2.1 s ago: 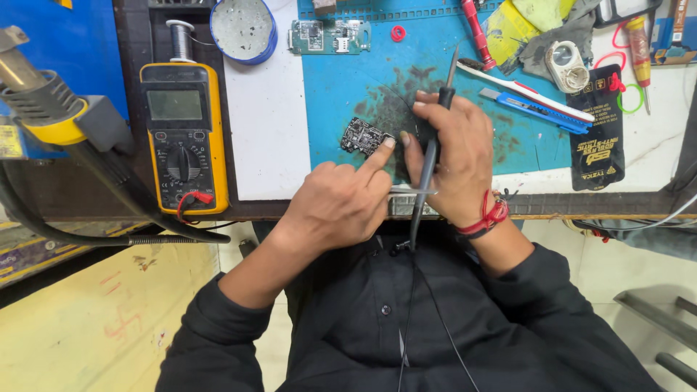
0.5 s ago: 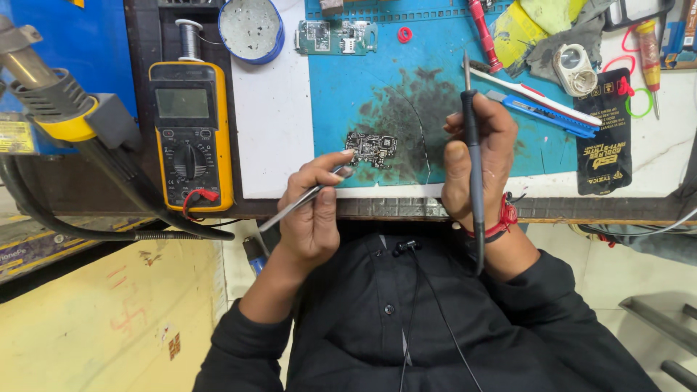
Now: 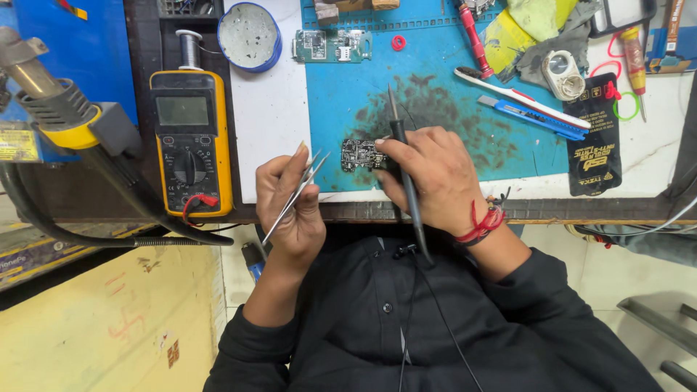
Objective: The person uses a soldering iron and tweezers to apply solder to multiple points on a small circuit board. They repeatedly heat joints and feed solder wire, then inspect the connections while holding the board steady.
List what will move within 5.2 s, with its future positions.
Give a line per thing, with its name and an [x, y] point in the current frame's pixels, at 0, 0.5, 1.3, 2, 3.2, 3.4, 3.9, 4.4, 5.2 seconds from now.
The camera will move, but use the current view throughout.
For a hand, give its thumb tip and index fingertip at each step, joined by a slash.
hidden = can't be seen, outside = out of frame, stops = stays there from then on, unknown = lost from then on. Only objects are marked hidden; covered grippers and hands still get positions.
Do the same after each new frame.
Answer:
grey soldering iron: [407, 176] [442, 174] [459, 207] [459, 205] [458, 206] stops
metal tweezers: [295, 197] [311, 161] [340, 170] stops
left hand: [320, 187]/[306, 150] [336, 156]/[332, 139] [362, 160]/[359, 155] stops
right hand: [384, 173]/[381, 142] [412, 161]/[433, 131] [420, 181]/[426, 175] [421, 180]/[427, 176] [420, 179]/[425, 175] [420, 179]/[424, 175] stops

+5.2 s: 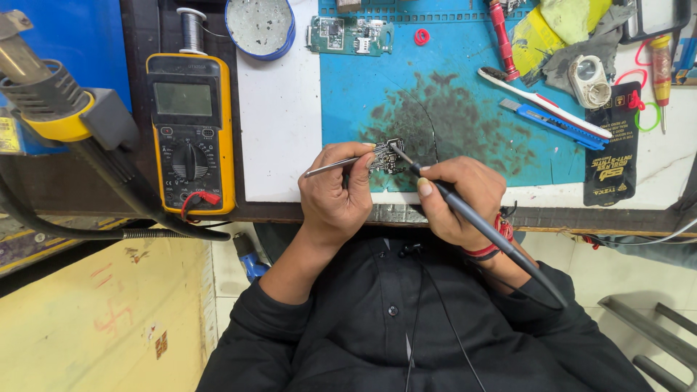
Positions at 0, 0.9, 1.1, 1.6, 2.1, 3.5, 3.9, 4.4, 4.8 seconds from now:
grey soldering iron: [462, 208] [421, 185] [424, 187] [460, 184] [471, 212] [468, 215] stops
small black circuit board: [380, 156] [381, 154] [383, 146] [382, 139] stops
right hand: [422, 179]/[429, 172] [403, 170]/[397, 143] [396, 171]/[403, 145] [432, 160]/[454, 136] [425, 182]/[430, 179] stops

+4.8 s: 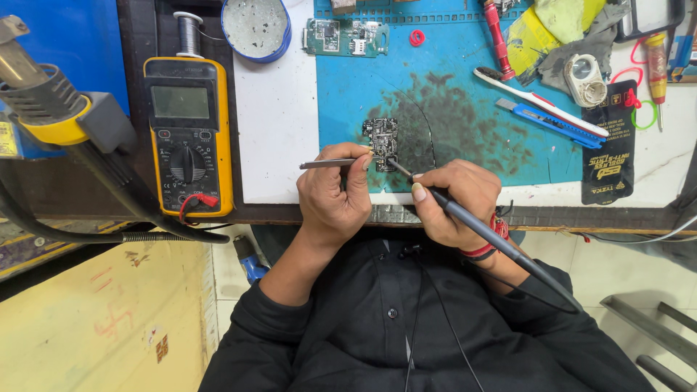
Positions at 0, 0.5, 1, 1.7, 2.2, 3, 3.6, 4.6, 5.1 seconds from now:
grey soldering iron: [463, 215] [462, 215] [463, 215] [464, 217] [465, 219] [410, 176] [410, 177] [467, 219] [466, 218]
metal tweezers: [343, 162] [343, 162] [343, 162] [342, 163] [345, 162] [284, 161] [293, 167] [346, 166] [345, 165]
small black circuit board: [382, 144] [382, 144] [382, 144] [382, 144] [382, 144] [381, 142] [388, 149] [402, 141] [402, 141]
left hand: [367, 153]/[363, 151] [367, 153]/[363, 151] [367, 152]/[363, 150] [367, 153]/[363, 151] [368, 153]/[364, 151] [297, 157]/[294, 148] [312, 162]/[306, 152] [369, 158]/[365, 157] [368, 157]/[364, 155]
right hand: [417, 183]/[423, 180] [417, 184]/[423, 181] [417, 183]/[423, 180] [418, 185]/[425, 184] [419, 185]/[426, 186] [388, 178]/[388, 125] [385, 166]/[390, 120] [420, 189]/[429, 186] [420, 187]/[428, 185]

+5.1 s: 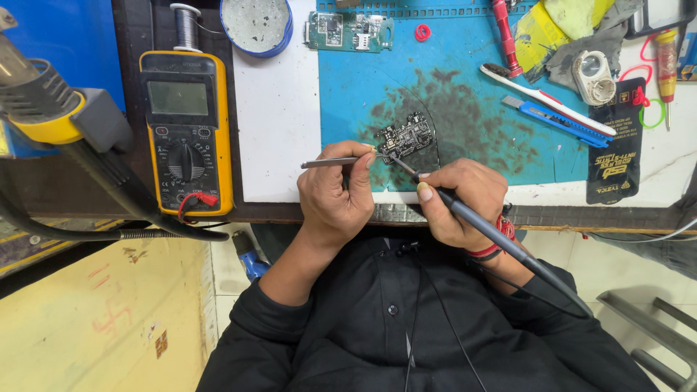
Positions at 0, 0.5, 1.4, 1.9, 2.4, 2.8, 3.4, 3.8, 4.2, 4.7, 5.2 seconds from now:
grey soldering iron: [469, 215] [467, 216] [466, 217] [453, 160] [467, 42] [425, 164] [423, 164] [455, 171] [456, 191] [449, 192] [456, 185]
metal tweezers: [345, 160] [342, 161] [342, 161] [344, 153] [346, 146] [329, 151] [331, 152] [342, 154] [345, 144] outside [349, 90]
left hand: [369, 152]/[365, 150] [367, 152]/[363, 150] [367, 151]/[363, 150] [368, 146]/[363, 144] [370, 140]/[363, 139] [358, 141]/[350, 132] [361, 144]/[351, 134] [369, 147]/[361, 139] [374, 135]/[371, 128] [364, 16]/outside [360, 129]/[353, 111]
right hand: [422, 183]/[430, 180] [421, 183]/[429, 181] [421, 185]/[428, 184] [418, 131]/[425, 102] [433, 40]/outside [407, 158]/[403, 120] [400, 150]/[406, 120] [416, 157]/[445, 107] [429, 161]/[434, 141] [417, 168]/[429, 145] [425, 165]/[453, 134]

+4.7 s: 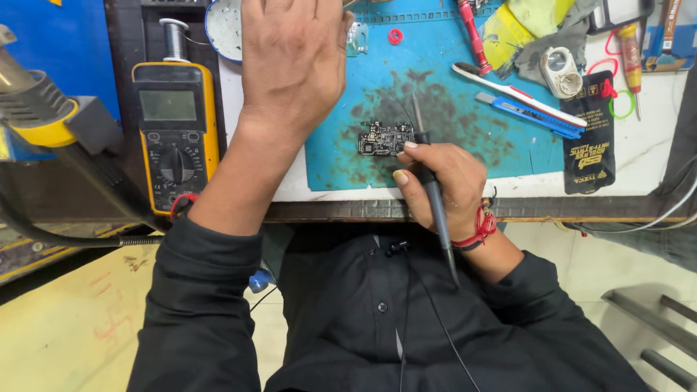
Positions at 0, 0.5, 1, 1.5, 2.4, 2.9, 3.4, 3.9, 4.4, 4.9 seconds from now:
grey soldering iron: [433, 191] [440, 183] [455, 202] [462, 209] [457, 198] stops
metal tweezers: [348, 4] [333, 96] [321, 167] [342, 172] stops
left hand: [343, 27]/[337, 11] [343, 132]/[337, 116] [357, 158]/[352, 148] [367, 162]/[362, 155] [369, 157]/[362, 152] stops
right hand: [402, 169]/[411, 146] [410, 165]/[434, 134] [411, 172]/[413, 166] [414, 174]/[417, 172] stops

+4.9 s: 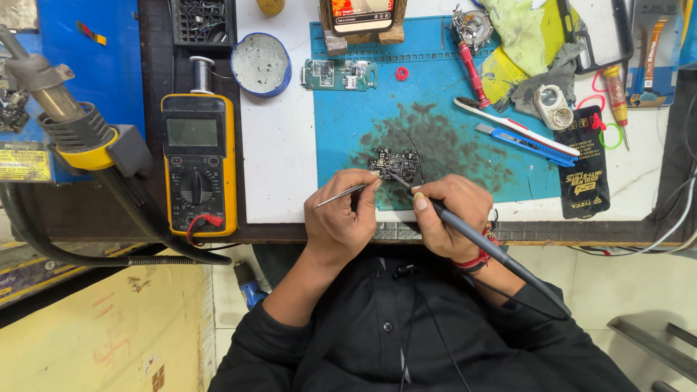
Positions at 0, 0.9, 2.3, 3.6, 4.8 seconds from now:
metal tweezers: [347, 192] [348, 192] [349, 193] [348, 188] [321, 202]
left hand: [376, 180]/[368, 177] [377, 179]/[368, 177] [378, 181]/[369, 179] [376, 180]/[370, 177] [363, 195]/[358, 187]

